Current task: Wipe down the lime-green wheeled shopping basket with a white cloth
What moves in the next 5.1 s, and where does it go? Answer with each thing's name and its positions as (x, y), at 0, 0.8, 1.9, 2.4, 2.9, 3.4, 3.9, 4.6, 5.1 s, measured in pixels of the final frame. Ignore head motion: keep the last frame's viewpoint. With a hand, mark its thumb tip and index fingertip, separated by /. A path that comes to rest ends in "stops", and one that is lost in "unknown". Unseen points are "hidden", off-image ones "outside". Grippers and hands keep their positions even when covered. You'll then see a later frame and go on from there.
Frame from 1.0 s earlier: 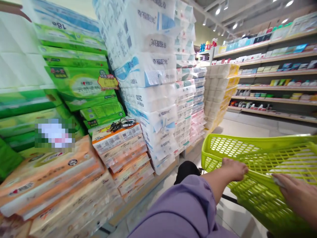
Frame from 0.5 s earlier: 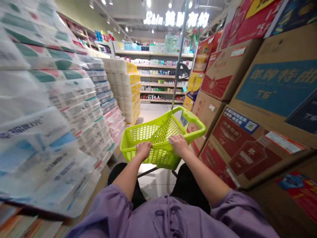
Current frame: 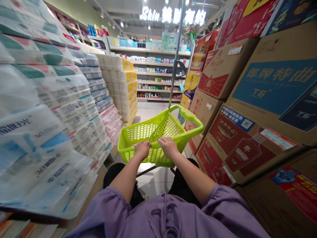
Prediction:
lime-green wheeled shopping basket: (158, 139) (158, 139) (158, 138) (158, 138) (158, 138) (161, 138) (164, 138) stops
small white cloth: (160, 143) (179, 136) (178, 138) (164, 144) (164, 145) (167, 146) (162, 149) stops
left hand: (150, 143)/(150, 146) (151, 144)/(151, 146) (151, 144)/(152, 147) (151, 144)/(151, 147) (151, 144)/(151, 147) (147, 145)/(148, 148) (152, 148)/(152, 143) (153, 154)/(153, 144) (152, 154)/(155, 144)
right hand: (163, 145)/(158, 142) (180, 138)/(176, 135) (180, 140)/(176, 137) (167, 146)/(162, 141) (165, 148)/(161, 145) (168, 148)/(163, 144) (166, 150)/(161, 146) (167, 149)/(162, 142) (168, 149)/(162, 141)

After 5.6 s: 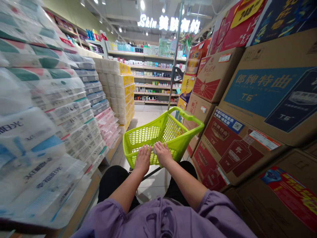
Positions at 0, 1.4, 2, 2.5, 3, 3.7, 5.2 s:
lime-green wheeled shopping basket: (159, 139) (158, 138) (159, 144) (156, 146) (156, 144) (157, 144) (154, 146)
small white cloth: (155, 150) (157, 145) (169, 143) (171, 143) (170, 143) (170, 145) (174, 141)
left hand: (147, 159)/(150, 147) (152, 155)/(151, 143) (146, 160)/(148, 146) (142, 161)/(144, 147) (151, 160)/(152, 146) (150, 160)/(153, 146) (148, 164)/(150, 148)
right hand: (159, 151)/(155, 145) (160, 147)/(156, 142) (171, 146)/(168, 142) (172, 145)/(169, 140) (171, 146)/(169, 141) (173, 148)/(169, 141) (174, 142)/(173, 137)

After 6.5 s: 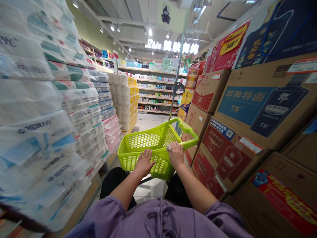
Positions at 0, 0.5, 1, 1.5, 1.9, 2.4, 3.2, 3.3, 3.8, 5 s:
small white cloth: (169, 148) (166, 150) (165, 149) (163, 151) (162, 151) (168, 150) (158, 152) (160, 152) (158, 152) (156, 152)
right hand: (170, 150)/(169, 144) (168, 153)/(167, 145) (166, 152)/(166, 145) (165, 152)/(163, 146) (166, 153)/(163, 147) (169, 153)/(166, 147) (162, 155)/(158, 149) (164, 153)/(159, 148) (162, 154)/(158, 148) (160, 153)/(154, 148)

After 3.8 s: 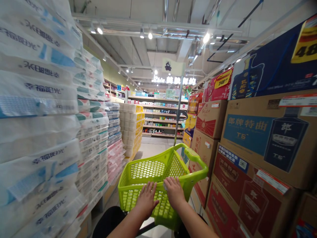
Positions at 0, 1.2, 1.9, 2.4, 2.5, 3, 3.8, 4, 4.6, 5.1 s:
lime-green wheeled shopping basket: (158, 182) (163, 181) (164, 179) (162, 178) (161, 177) (160, 178) (157, 170) stops
small white cloth: (165, 185) (163, 185) (181, 178) (178, 179) (177, 179) (188, 177) (171, 178) (174, 171) (169, 179) (168, 176)
left hand: (157, 201)/(156, 185) (143, 201)/(148, 183) (140, 193)/(146, 179) (164, 192)/(170, 175) (167, 194)/(173, 175) (168, 196)/(173, 176) (168, 174)/(168, 167) (169, 173)/(170, 173) (170, 181)/(167, 167) (171, 178)/(169, 168)
right hand: (170, 188)/(164, 180) (167, 187)/(160, 179) (183, 179)/(179, 175) (180, 180)/(179, 180) (180, 180)/(179, 181) (191, 180)/(188, 181) (173, 180)/(167, 176) (177, 174)/(171, 171) (170, 179)/(167, 175) (172, 176)/(168, 165)

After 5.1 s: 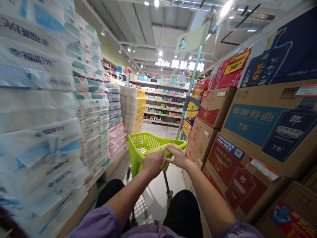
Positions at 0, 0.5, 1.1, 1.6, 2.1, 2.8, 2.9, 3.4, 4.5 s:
lime-green wheeled shopping basket: (153, 151) (152, 150) (151, 156) (161, 157) (163, 156) (161, 157) stops
small white cloth: (164, 157) (160, 154) (138, 156) (158, 158) (158, 156) (150, 154) (157, 156) (154, 155) (145, 155)
left hand: (166, 159)/(166, 151) (163, 157)/(158, 152) (138, 151)/(138, 151) (159, 157)/(157, 153) (159, 154)/(159, 152) (150, 152)/(150, 150) (156, 154)/(156, 151) (152, 153)/(152, 149) (145, 153)/(145, 149)
right hand: (168, 158)/(165, 148) (180, 152)/(174, 145) (166, 159)/(165, 154) (181, 162)/(179, 156) (178, 163)/(176, 151) (176, 162)/(174, 152) (173, 161)/(174, 151) (170, 157)/(172, 151) (171, 159)/(169, 154)

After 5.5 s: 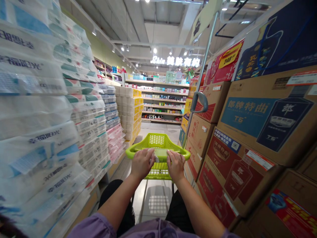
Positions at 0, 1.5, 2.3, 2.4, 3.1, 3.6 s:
small white cloth: (155, 159) (160, 160) (158, 158) (162, 159) (165, 157) (144, 159)
left hand: (153, 156)/(153, 150) (159, 159)/(162, 153) (157, 158)/(159, 151) (160, 162)/(164, 155) (163, 163)/(167, 157) (143, 158)/(145, 153)

